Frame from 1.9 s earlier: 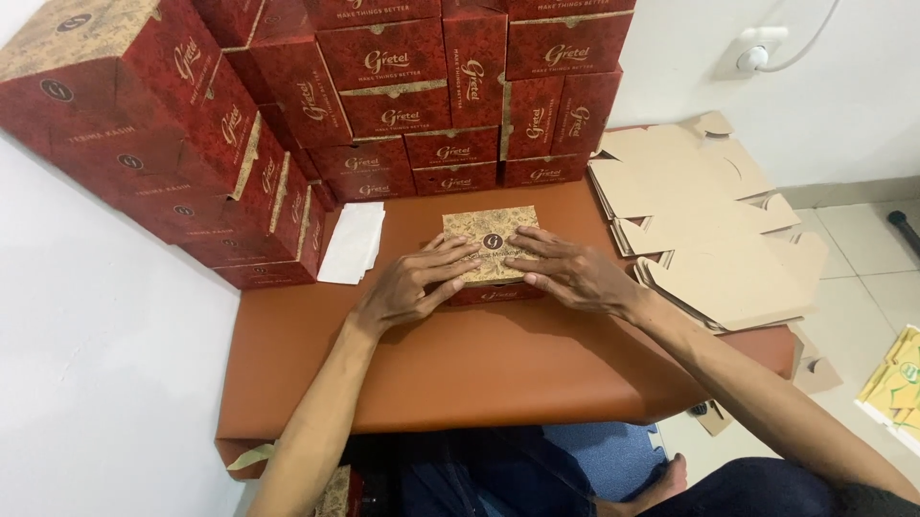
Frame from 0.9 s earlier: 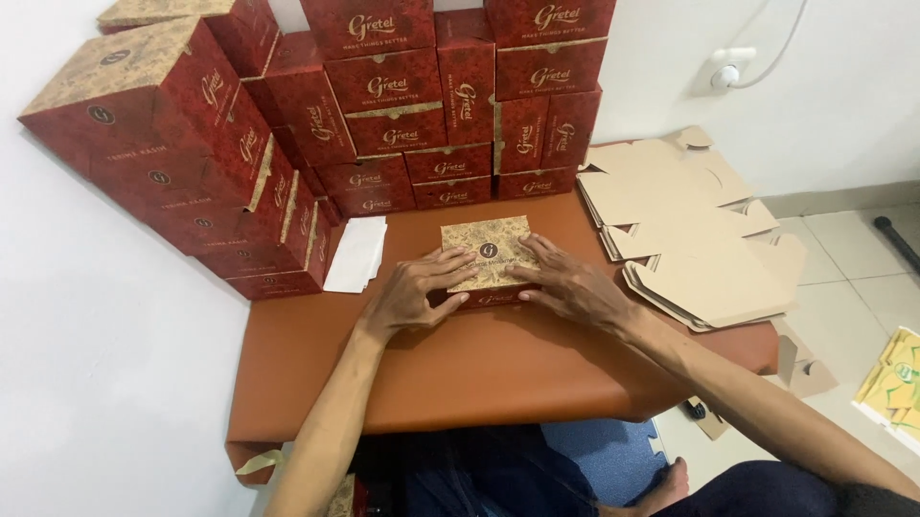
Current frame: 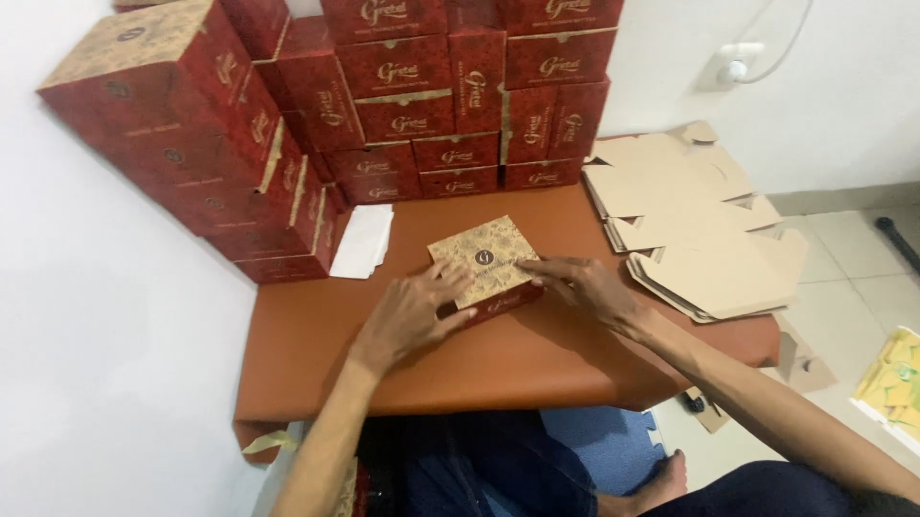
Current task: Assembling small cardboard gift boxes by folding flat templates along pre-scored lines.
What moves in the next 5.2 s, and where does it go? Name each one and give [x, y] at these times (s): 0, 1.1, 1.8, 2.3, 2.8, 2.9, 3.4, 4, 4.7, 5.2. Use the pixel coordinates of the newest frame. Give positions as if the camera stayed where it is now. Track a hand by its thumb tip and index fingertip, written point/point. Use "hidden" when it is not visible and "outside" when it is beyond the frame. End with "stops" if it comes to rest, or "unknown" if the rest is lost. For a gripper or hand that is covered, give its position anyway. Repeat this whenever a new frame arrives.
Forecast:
assembled red gift box with tan floral lid: [486, 269] [275, 311] [268, 314] stops
die-cut cardboard box template: [690, 223] [690, 223] [690, 223] [700, 216] [728, 211] [736, 199] outside [570, 190] [504, 240] [506, 244]
left hand: [474, 310]/[478, 278] [310, 333]/[297, 315] [496, 293]/[499, 274] [539, 289]/[536, 281] [539, 293]/[536, 283] [539, 293]/[535, 284] [536, 283]/[534, 252] [396, 212]/[445, 183] [450, 181]/[443, 172] [435, 197]/[436, 192]
right hand: [535, 281]/[517, 266] [387, 354]/[374, 342] [580, 234]/[573, 216] [766, 196]/[797, 202] [807, 175]/[825, 172] [828, 144]/[852, 148] outside [767, 131]/[805, 123] [573, 256]/[589, 216] [569, 252]/[571, 208]

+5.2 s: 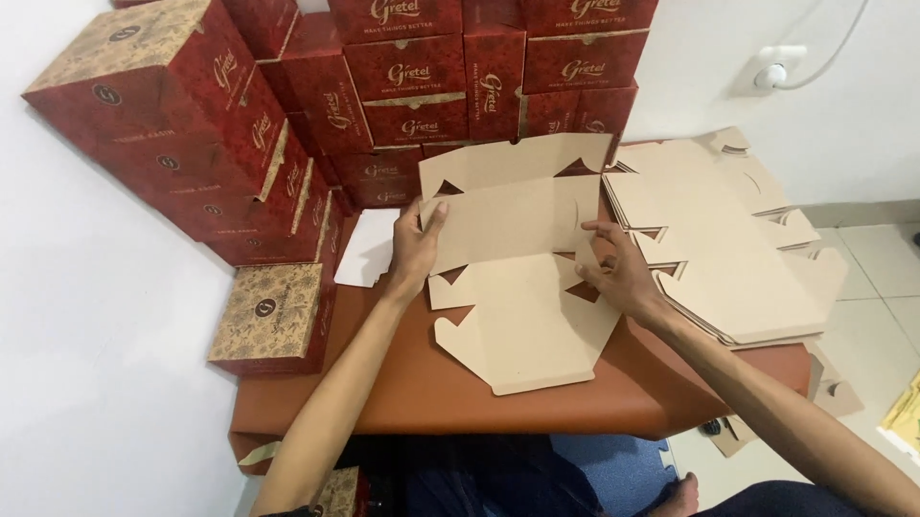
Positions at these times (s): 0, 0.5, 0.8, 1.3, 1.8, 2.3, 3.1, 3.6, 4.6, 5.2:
die-cut cardboard box template: [517, 258] [513, 256] [509, 261] [509, 262] [507, 273] [507, 282] stops
left hand: [447, 207]/[448, 201] [444, 220]/[431, 195] [444, 223]/[405, 195] [452, 280]/[438, 233] [469, 300]/[458, 272] [481, 334]/[484, 287] [482, 339]/[484, 288] [472, 325]/[474, 275] [452, 368]/[415, 313] [522, 391]/[494, 341]
right hand: [583, 269]/[586, 223] [580, 273]/[577, 232] [572, 271]/[572, 250] [566, 284]/[568, 269] [565, 292]/[565, 281] [586, 309]/[595, 276] [554, 338]/[545, 335] [540, 341]/[537, 340] [514, 301]/[523, 301] [516, 309]/[515, 300]

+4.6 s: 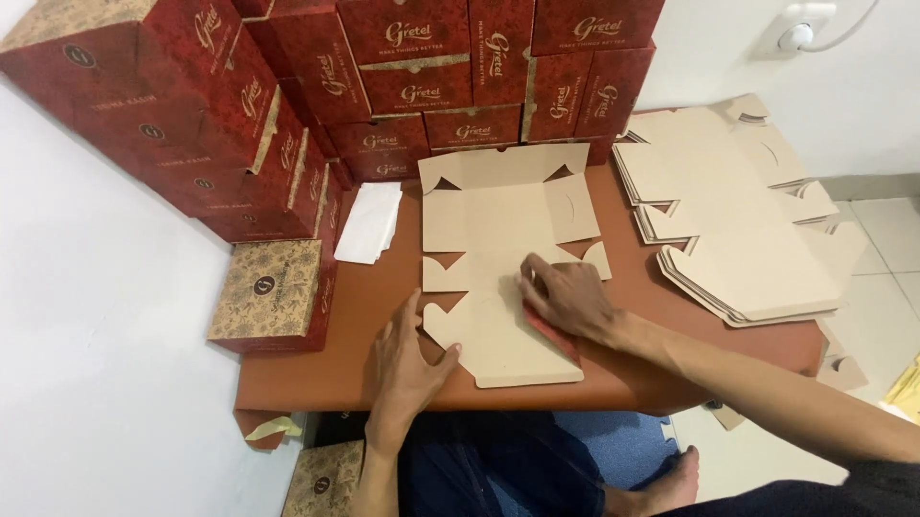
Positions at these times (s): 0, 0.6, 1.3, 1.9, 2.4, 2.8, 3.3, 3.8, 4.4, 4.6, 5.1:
left hand: [459, 348]/[420, 291] [532, 373]/[503, 321] [493, 351]/[481, 292] [472, 365]/[485, 341] [510, 368]/[487, 348] [508, 366]/[486, 348] [508, 368]/[485, 348] [494, 359]/[487, 347] [496, 361]/[488, 346] [496, 359]/[487, 346] [454, 320]/[436, 294]
right hand: [523, 279]/[532, 279] [525, 288]/[524, 278] [521, 298]/[516, 281] [526, 336]/[537, 319] [550, 379]/[575, 327] [549, 374]/[577, 332] [550, 368]/[570, 329] [587, 259]/[602, 228] [552, 272]/[556, 230] [547, 296]/[533, 258] [544, 287]/[532, 274]

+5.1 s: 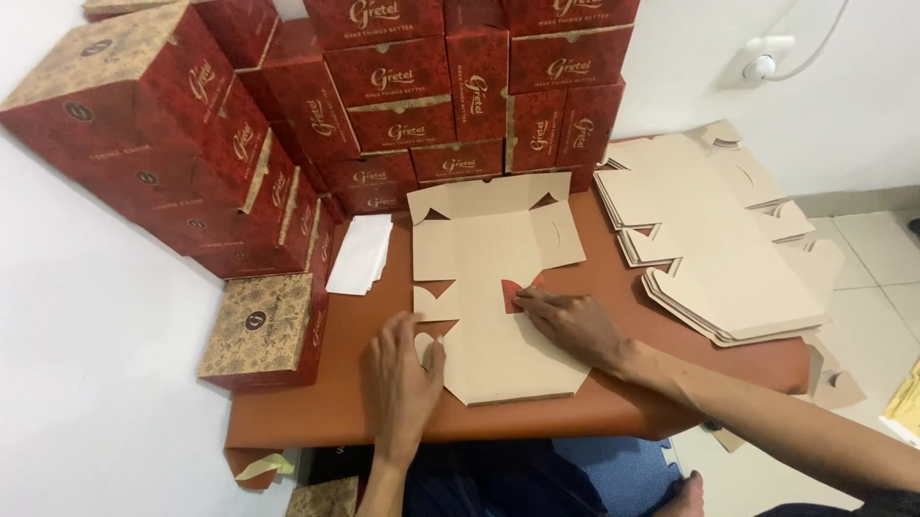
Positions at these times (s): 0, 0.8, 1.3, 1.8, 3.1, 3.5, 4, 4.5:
left hand: [443, 348]/[425, 322] [489, 331]/[479, 304] [477, 329]/[488, 296] [468, 326]/[468, 304] [440, 387]/[449, 371] [452, 296]/[408, 252] [464, 317]/[456, 284] [479, 326]/[463, 296]
right hand: [532, 311]/[519, 299] [528, 312]/[520, 305] [521, 315]/[508, 299] [561, 291]/[555, 278] [581, 326]/[582, 333] [556, 253]/[577, 224] [540, 259]/[537, 230] [522, 290]/[538, 252]

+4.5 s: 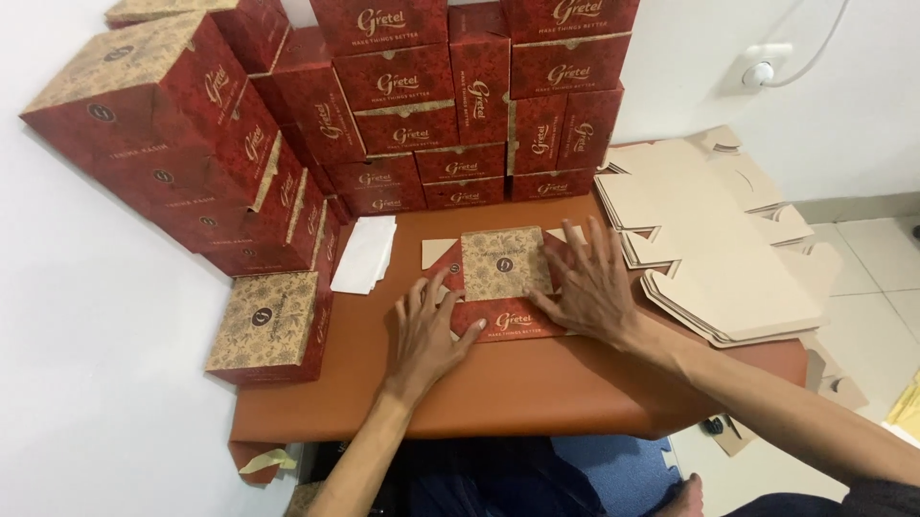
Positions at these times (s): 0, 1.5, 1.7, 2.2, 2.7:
left hand: [483, 325]/[468, 296] [472, 309]/[441, 267] [472, 312]/[440, 264] [472, 310]/[434, 250] [436, 280]/[451, 290]
right hand: [526, 291]/[543, 255] [553, 289]/[551, 231] [552, 291]/[549, 231] [555, 258]/[557, 222] [584, 266]/[576, 269]

